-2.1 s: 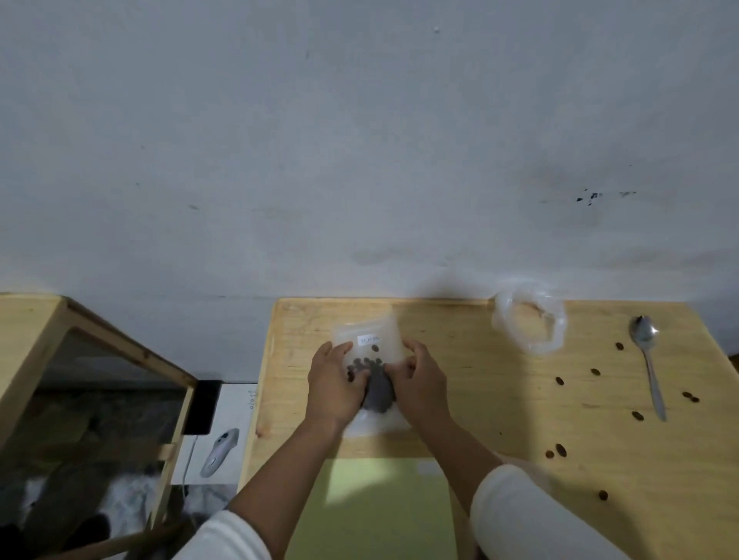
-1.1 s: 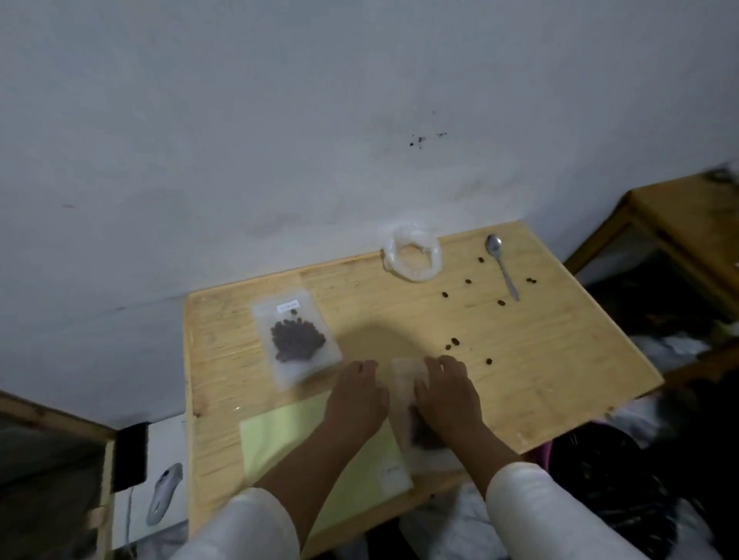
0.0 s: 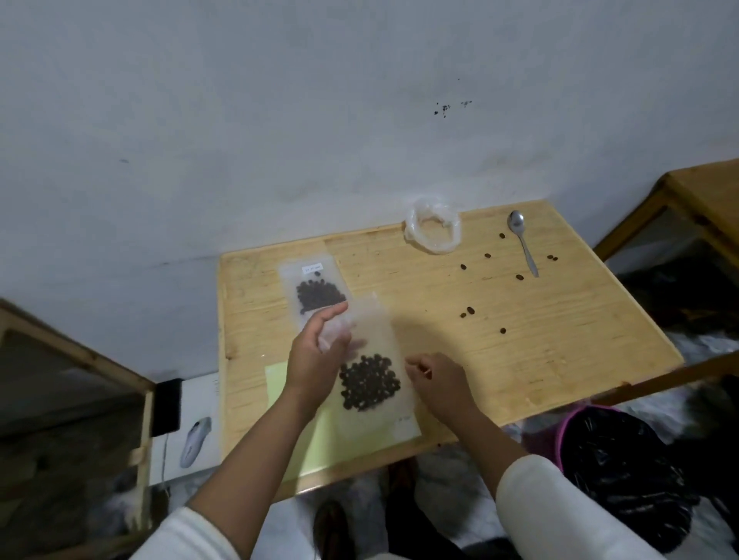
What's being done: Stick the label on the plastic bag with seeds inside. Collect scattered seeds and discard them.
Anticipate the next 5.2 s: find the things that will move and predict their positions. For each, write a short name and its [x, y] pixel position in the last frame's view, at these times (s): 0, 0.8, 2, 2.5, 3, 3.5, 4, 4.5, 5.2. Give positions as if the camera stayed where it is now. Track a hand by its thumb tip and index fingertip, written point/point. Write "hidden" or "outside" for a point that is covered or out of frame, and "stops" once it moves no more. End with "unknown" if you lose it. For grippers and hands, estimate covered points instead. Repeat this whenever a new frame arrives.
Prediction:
translucent zip pouch of seeds: [367, 369] [322, 418] [321, 289] [319, 297] [320, 295] [312, 296] stops
small white label: [404, 419] [348, 344] [317, 258] [308, 274] stops
left hand: [354, 325]/[353, 303] [290, 377]/[287, 340] [295, 261]/[270, 234] [299, 289]/[290, 280] [308, 283]/[301, 270] [406, 353]/[406, 335] [440, 321]/[422, 305] stops
right hand: [408, 362]/[404, 358] [367, 342]/[364, 347] [337, 293]/[345, 300] [331, 289]/[334, 272] [339, 300]/[347, 306] [477, 335]/[479, 324] [500, 328]/[493, 329] [470, 307]/[465, 300] [464, 312]/[460, 304]

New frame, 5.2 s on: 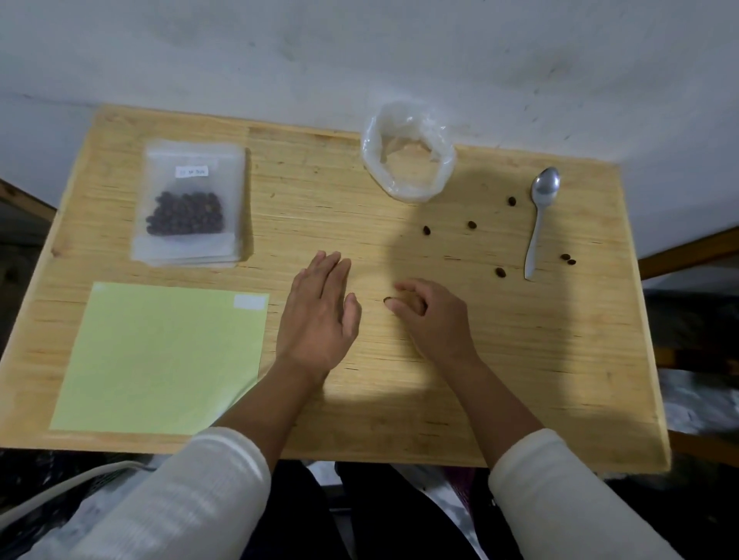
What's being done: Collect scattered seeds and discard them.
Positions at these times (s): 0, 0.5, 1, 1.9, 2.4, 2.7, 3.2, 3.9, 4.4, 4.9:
left hand: [349, 294]/[342, 261] [348, 293]/[341, 260] [345, 295]/[341, 262] [448, 254]/[444, 219] [455, 250]/[444, 215] [481, 235]/[469, 207] [478, 237]/[470, 206] [465, 249]/[456, 218] [444, 262]/[435, 230] [443, 266]/[435, 230]
right hand: [389, 298]/[391, 284] [407, 275]/[403, 279] [422, 230]/[429, 222] [478, 214]/[475, 209] [500, 196]/[508, 198] [544, 192]/[562, 195] [514, 199]/[511, 199] [518, 192]/[508, 204] [500, 210]/[485, 217] [500, 217]/[498, 224]

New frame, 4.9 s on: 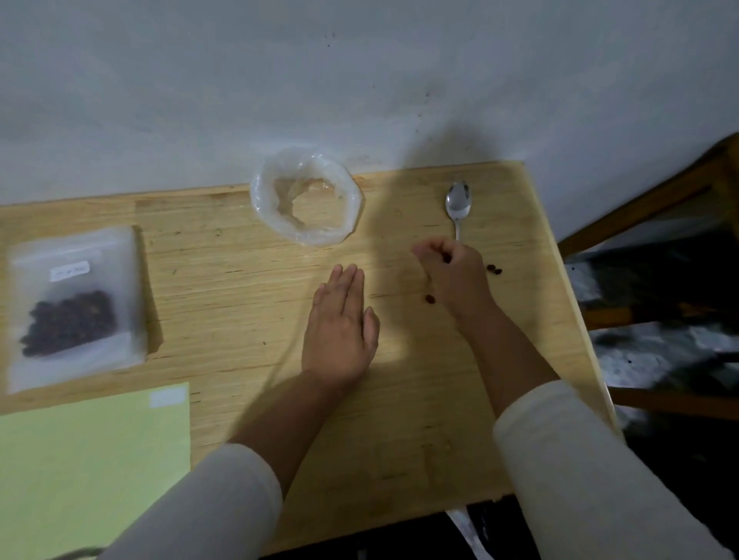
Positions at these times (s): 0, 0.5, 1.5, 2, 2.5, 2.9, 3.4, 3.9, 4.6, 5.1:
left hand: [369, 307]/[356, 269] [389, 320]/[380, 275] [426, 306]/[413, 267] [435, 298]/[419, 257] [434, 298]/[419, 259] [434, 297]/[419, 258] [438, 310]/[427, 266] [522, 427]/[524, 392] [575, 466]/[586, 432] [610, 415]/[603, 371]
right hand: [414, 247]/[414, 254] [430, 296]/[432, 286] [529, 295]/[518, 300] [498, 275]/[496, 268] [530, 278]/[530, 275] [483, 269]/[484, 259] [510, 298]/[506, 293] [605, 455]/[597, 446] [656, 555]/[658, 535] [669, 456]/[664, 429]

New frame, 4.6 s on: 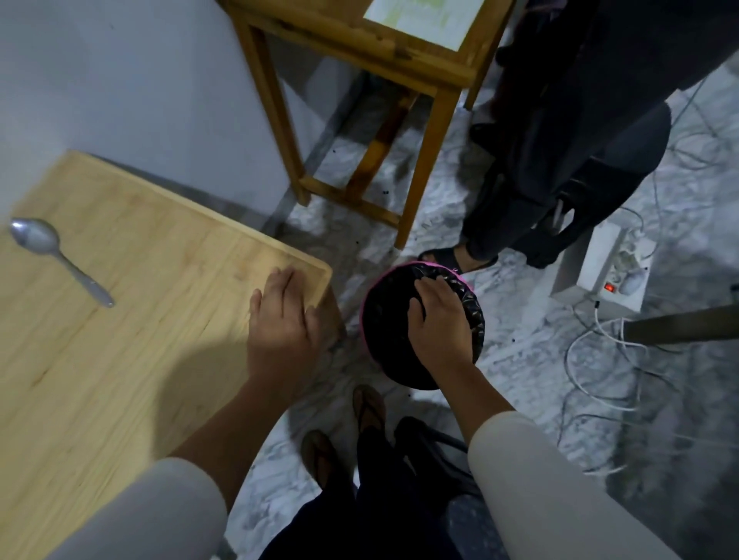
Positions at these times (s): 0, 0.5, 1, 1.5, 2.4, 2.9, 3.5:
clear plastic bag with rolled rim: outside outside outside outside outside [324, 278] [407, 350]
left hand: [307, 308]/[296, 280] [231, 269]/[212, 244] outside outside outside [251, 370]/[242, 339] [260, 366]/[244, 331]
right hand: [412, 295]/[417, 278] [297, 247]/[305, 228] [6, 365]/[35, 328] outside [16, 363]/[23, 346] [341, 326]/[343, 324] [412, 365]/[410, 358]

